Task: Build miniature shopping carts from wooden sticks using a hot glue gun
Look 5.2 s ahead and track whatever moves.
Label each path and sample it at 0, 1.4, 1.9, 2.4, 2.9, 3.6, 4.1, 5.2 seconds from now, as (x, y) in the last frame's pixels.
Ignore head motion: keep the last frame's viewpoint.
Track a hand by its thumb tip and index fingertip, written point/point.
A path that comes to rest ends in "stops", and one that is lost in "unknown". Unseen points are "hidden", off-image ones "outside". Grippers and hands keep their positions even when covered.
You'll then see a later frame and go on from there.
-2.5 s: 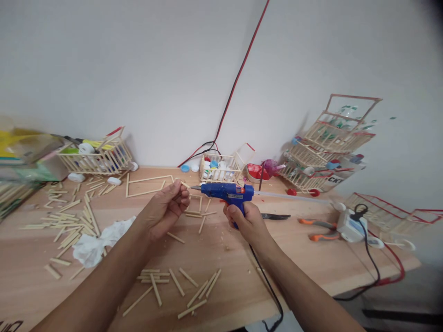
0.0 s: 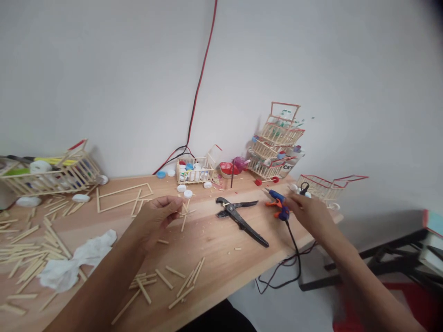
short wooden stick: (179, 201) (215, 177) (196, 190) (177, 196) (178, 195) (179, 198) stops
ladder-like wooden stick panel: (142, 205) (168, 207) (169, 203) (169, 209) (173, 209) (167, 226) (167, 228) (170, 226)
left hand: (186, 200)/(181, 208) (164, 212)/(167, 194) (164, 209)/(166, 198) (168, 202)/(170, 203) (174, 201)/(173, 199) (174, 203)/(179, 206) (174, 203)/(179, 206) (175, 204)/(177, 211)
right hand: (282, 200)/(284, 211) (214, 178)/(215, 179) (196, 189)/(200, 190) (189, 196)/(192, 196) (185, 197)/(188, 201) (187, 198)/(189, 202) (184, 202)/(188, 206) (183, 203)/(187, 207)

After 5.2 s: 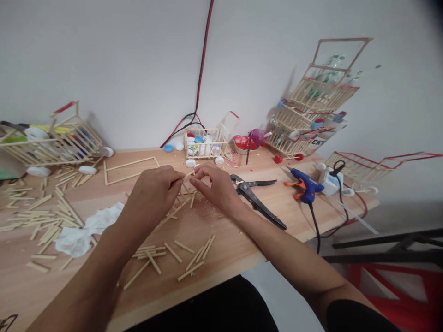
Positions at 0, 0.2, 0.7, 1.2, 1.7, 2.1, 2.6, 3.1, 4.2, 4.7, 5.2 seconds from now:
short wooden stick: (189, 174) (189, 174) (186, 175) (180, 173) (188, 177) (190, 177) (221, 159) (214, 163) (214, 164) (210, 163) (213, 165)
ladder-like wooden stick panel: (177, 203) (177, 203) (174, 205) (170, 200) (176, 199) (175, 197) (192, 152) (179, 162) (179, 163) (176, 163) (180, 165)
left hand: (181, 180)/(184, 188) (183, 180)/(185, 187) (181, 181)/(184, 185) (173, 179)/(180, 180) (183, 181)/(187, 181) (185, 180)/(189, 182) (193, 172)/(191, 182) (203, 175)/(196, 172) (201, 174)/(197, 173) (200, 175)/(195, 172) (203, 177)/(197, 175)
right hand: (191, 180)/(196, 184) (191, 179)/(196, 184) (193, 173)/(199, 176) (193, 185)/(196, 187) (195, 187)/(194, 187) (192, 192)/(197, 192) (214, 160)/(215, 166) (206, 166)/(206, 169) (205, 165)/(205, 170) (205, 165)/(202, 168) (206, 166)/(207, 170)

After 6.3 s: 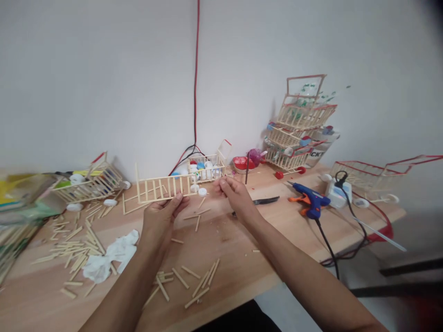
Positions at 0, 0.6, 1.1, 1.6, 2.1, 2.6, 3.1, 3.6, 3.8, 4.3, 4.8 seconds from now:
short wooden stick: (189, 184) (174, 177) (185, 180) (163, 180) (168, 183) (171, 185) (175, 203) (178, 208) (185, 200) (191, 198) (192, 196)
ladder-like wooden stick panel: (163, 188) (146, 188) (155, 187) (138, 192) (144, 192) (146, 194) (152, 214) (155, 219) (160, 207) (164, 202) (168, 193)
left hand: (185, 195)/(181, 195) (166, 189)/(163, 192) (175, 194)/(172, 198) (160, 190)/(156, 195) (161, 192)/(157, 195) (165, 193)/(162, 199) (165, 214)/(164, 216) (169, 220)/(168, 220) (172, 210)/(173, 215) (177, 207)/(177, 217) (175, 216)/(176, 208)
right hand: (218, 180)/(213, 185) (203, 197)/(205, 203) (192, 194)/(194, 193) (178, 216)/(184, 224) (186, 195)/(195, 211) (188, 195)/(195, 206) (190, 198)/(193, 201) (191, 195)/(194, 203) (194, 193)/(195, 196) (190, 192)/(193, 201) (189, 195)/(191, 200)

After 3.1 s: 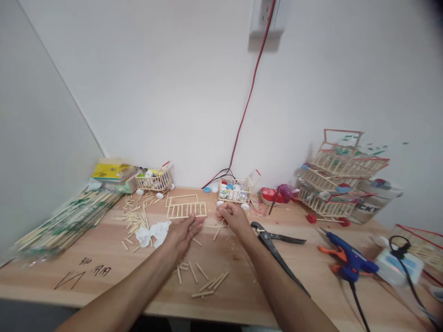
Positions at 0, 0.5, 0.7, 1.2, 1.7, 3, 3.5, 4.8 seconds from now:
short wooden stick: (205, 208) (206, 213) (213, 208) (219, 208) (222, 206) hidden hidden hidden
ladder-like wooden stick panel: (187, 210) (188, 215) (194, 207) (199, 203) (203, 197) (230, 181) (238, 175) (247, 170)
left hand: (196, 215)/(195, 215) (197, 221)/(197, 220) (202, 213)/(202, 216) (207, 210)/(205, 218) (203, 218)/(204, 213) (211, 191)/(215, 191) (208, 194)/(209, 197) (225, 205)/(224, 199)
right hand: (218, 207)/(219, 212) (219, 205)/(219, 213) (222, 204)/(221, 207) (219, 202)/(218, 212) (218, 203)/(217, 209) (241, 188)/(238, 192) (250, 186)/(248, 188) (259, 184)/(256, 186)

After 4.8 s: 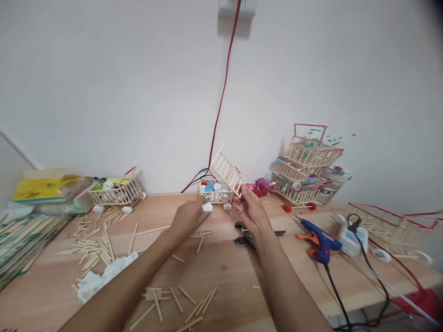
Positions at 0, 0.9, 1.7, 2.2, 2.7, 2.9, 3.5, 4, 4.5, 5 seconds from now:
ladder-like wooden stick panel: (228, 172) (178, 196) (165, 203) stops
small stick shopping cart filled with bottle caps: (215, 192) (215, 192) (215, 192) (211, 193) (215, 192) (218, 194) (241, 197) (240, 194) (232, 200) (244, 195)
blue bottle cap: (180, 193) (180, 193) (180, 193) (180, 193) (180, 193) (180, 193) (180, 193) (211, 184) (235, 158) (248, 185)
white bottle cap: (207, 207) (208, 184) (208, 184) (209, 184) (217, 183) (219, 182) (240, 187) (240, 184) (229, 193) (242, 185)
left hand: (208, 211)/(206, 204) (198, 242)/(193, 251) (170, 222)/(170, 235) (168, 220)/(169, 232) (168, 220)/(167, 233) (164, 217)/(169, 223) (180, 201)/(185, 194) (209, 194)/(212, 194) (227, 182)/(226, 175) (218, 194)/(221, 194)
right hand: (241, 187)/(238, 188) (191, 195)/(196, 203) (180, 199)/(180, 205) (215, 193)/(212, 190) (228, 194)/(229, 195) (230, 194)/(231, 194) (257, 200)/(255, 199) (256, 197)/(255, 197) (245, 203)/(243, 204) (261, 198)/(259, 199)

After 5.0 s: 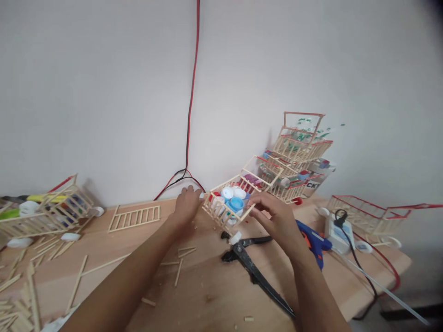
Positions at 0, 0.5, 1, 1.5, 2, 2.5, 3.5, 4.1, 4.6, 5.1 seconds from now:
small stick shopping cart filled with bottle caps: (230, 205) (225, 211) (209, 222) (199, 230) (191, 229) (202, 214) (202, 197) (187, 201) (186, 207) (186, 207)
blue bottle cap: (236, 203) (234, 206) (221, 216) (213, 227) (202, 226) (210, 212) (201, 195) (186, 198) (180, 207) (180, 207)
white bottle cap: (201, 195) (186, 209) (174, 225) (164, 229) (162, 224) (178, 211) (183, 198) (174, 200) hidden hidden
white bottle cap: (228, 192) (222, 195) (207, 203) (198, 210) (193, 210) (203, 200) (201, 188) (187, 191) (183, 199) (183, 199)
few short wooden sticks: (180, 261) (180, 261) (180, 261) (180, 261) (180, 261) (180, 261) (180, 261) (176, 268) (140, 263) (137, 266)
left hand: (200, 200)/(203, 199) (190, 216)/(191, 205) (172, 238)/(176, 221) (166, 248)/(169, 222) (160, 239)/(163, 221) (170, 223)/(170, 205) (201, 238)/(202, 225) (165, 268)/(179, 260) (128, 260)/(134, 257) (137, 267)/(140, 254)
right hand: (251, 207)/(249, 209) (246, 209)/(245, 212) (237, 219)/(233, 220) (233, 227)/(226, 228) (221, 230)/(217, 228) (225, 219)/(221, 217) (213, 199)/(212, 201) (197, 204)/(195, 199) (143, 251)/(144, 272) (131, 263)/(138, 270)

